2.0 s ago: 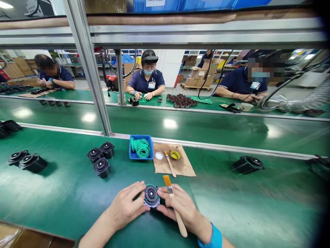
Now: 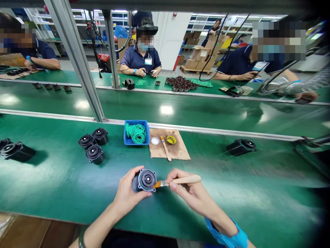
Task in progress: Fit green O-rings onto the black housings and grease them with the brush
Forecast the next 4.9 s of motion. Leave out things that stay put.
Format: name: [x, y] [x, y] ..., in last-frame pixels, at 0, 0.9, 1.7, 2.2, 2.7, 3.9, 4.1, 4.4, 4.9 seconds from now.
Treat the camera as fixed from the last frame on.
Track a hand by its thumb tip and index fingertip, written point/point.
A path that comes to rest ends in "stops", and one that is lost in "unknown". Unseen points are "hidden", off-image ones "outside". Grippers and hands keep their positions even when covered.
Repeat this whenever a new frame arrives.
wooden brush with orange bristles: [176, 181] [169, 177] [173, 194] [167, 210] [180, 214] [265, 191] [280, 187] [172, 138] [145, 131]
black plastic housing: [146, 180] [148, 186] [142, 182] [143, 181] [145, 184] [231, 146] stops
black plastic housing: [95, 154] [95, 154] [95, 154] [95, 154] [95, 154] [95, 154] [95, 154] [95, 154] [122, 171]
green rubber O-ring: [147, 180] [149, 186] [146, 182] [145, 181] [147, 184] [235, 143] stops
left hand: [149, 192]/[143, 169] [149, 192]/[150, 172] [138, 185]/[144, 170] [138, 186]/[143, 169] [150, 198]/[144, 170] [230, 161]/[220, 135] [164, 160]/[172, 135] [90, 162]/[97, 141] [118, 176]/[127, 159]
right hand: [169, 181]/[170, 192] [163, 179]/[159, 185] [166, 193]/[157, 195] [162, 206]/[153, 210] [176, 210]/[168, 217] unknown

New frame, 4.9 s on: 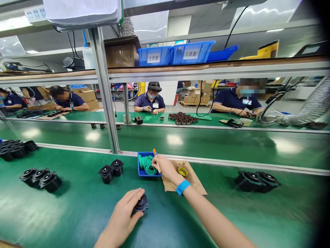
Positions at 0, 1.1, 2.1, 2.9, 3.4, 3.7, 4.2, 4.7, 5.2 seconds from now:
wooden brush with orange bristles: [157, 163] [164, 206] [192, 172] [190, 166] [178, 198] [176, 197] [176, 190] [174, 196] [176, 205]
black plastic housing: [140, 203] [147, 204] [147, 204] [149, 203] [154, 202] [154, 203] [155, 206] [158, 212] [155, 208]
green rubber O-ring: hidden [148, 202] [148, 202] [150, 201] [155, 200] [154, 201] [156, 205] [159, 212] [157, 207]
left hand: [136, 210]/[145, 190] [146, 214]/[143, 205] [144, 212]/[146, 206] [148, 211]/[144, 189] [155, 215]/[151, 192] [156, 216]/[151, 194] [156, 218]/[153, 195] [158, 225]/[158, 201] [153, 213]/[154, 200]
right hand: [152, 163]/[153, 166] [151, 211]/[157, 208] [186, 173]/[180, 180] [187, 162]/[191, 173] [180, 188]/[177, 198] [172, 192]/[170, 203] [171, 188]/[172, 202] [169, 198]/[163, 205] [169, 205]/[164, 207]

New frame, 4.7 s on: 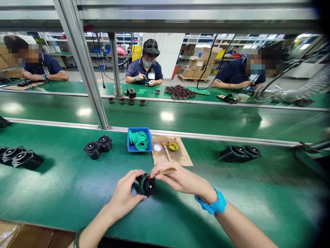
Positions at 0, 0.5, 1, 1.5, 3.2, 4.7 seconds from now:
wooden brush with orange bristles: [162, 172] [163, 182] [160, 197] [170, 208] hidden [150, 130]
black plastic housing: [144, 185] [141, 182] [141, 182] [143, 186] [228, 154] [228, 154]
black plastic housing: [105, 143] [105, 143] [105, 143] [105, 143] [105, 143] [134, 182]
green rubber O-ring: [146, 185] [144, 182] [144, 181] [144, 184] [223, 148] [223, 148]
left hand: [144, 194]/[145, 175] [140, 186]/[141, 175] [138, 187]/[140, 176] [147, 198]/[138, 175] [107, 148]/[115, 133] [130, 148]/[130, 141]
right hand: [157, 175]/[150, 180] [156, 183]/[150, 184] [154, 194]/[148, 194] [166, 208]/[157, 212] unknown

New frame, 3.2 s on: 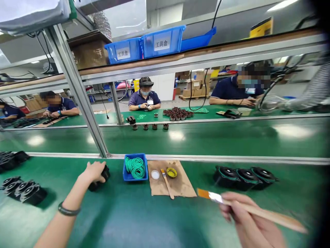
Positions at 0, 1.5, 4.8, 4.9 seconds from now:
wooden brush with orange bristles: hidden [145, 157] [179, 168] [179, 168]
black plastic housing: [104, 172] [128, 219] [132, 215] [132, 216]
left hand: [105, 178]/[113, 162] [125, 178]/[126, 170] [135, 224]/[132, 202] [134, 224]/[132, 202]

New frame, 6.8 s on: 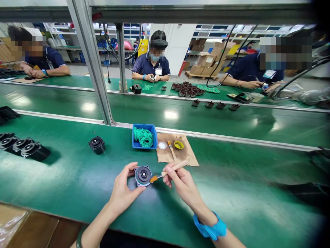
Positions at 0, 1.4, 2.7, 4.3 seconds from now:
wooden brush with orange bristles: [168, 172] [163, 176] [169, 207] hidden
black plastic housing: [143, 176] [141, 180] [140, 180] [261, 159]
black plastic housing: [97, 145] [97, 145] [97, 145] [119, 162]
left hand: [143, 186]/[137, 165] [139, 187]/[139, 170] [142, 191]/[127, 159] [119, 168]/[119, 150]
right hand: [166, 167]/[164, 173] [156, 175]/[155, 184] [164, 205]/[158, 209] unknown

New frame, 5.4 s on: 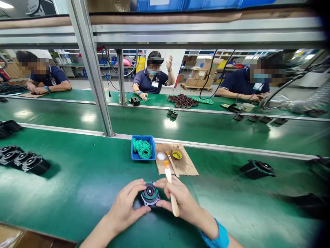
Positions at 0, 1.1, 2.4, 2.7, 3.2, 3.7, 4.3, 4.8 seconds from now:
wooden brush with orange bristles: [171, 187] [195, 194] [179, 189] [177, 185] [173, 189] [176, 201] [174, 196] [170, 227]
black plastic housing: [150, 195] [150, 194] [150, 194] [151, 196] [153, 202] [150, 200] stops
green rubber O-ring: [150, 194] [151, 192] [152, 193] [152, 196] [154, 202] [152, 201] [153, 203] [151, 199]
left hand: [149, 207]/[148, 189] [146, 202]/[143, 186] [152, 206]/[147, 185] [152, 208]/[148, 187] [154, 214]/[151, 190] [149, 208]/[149, 194] [149, 208]/[149, 196] [147, 209]/[146, 192]
right hand: [157, 202]/[168, 200] [189, 196]/[178, 190] [170, 186]/[173, 199] [169, 182]/[175, 198] [164, 191]/[164, 198] [163, 202]/[163, 211] [162, 195]/[163, 205] [158, 228]/[157, 229]

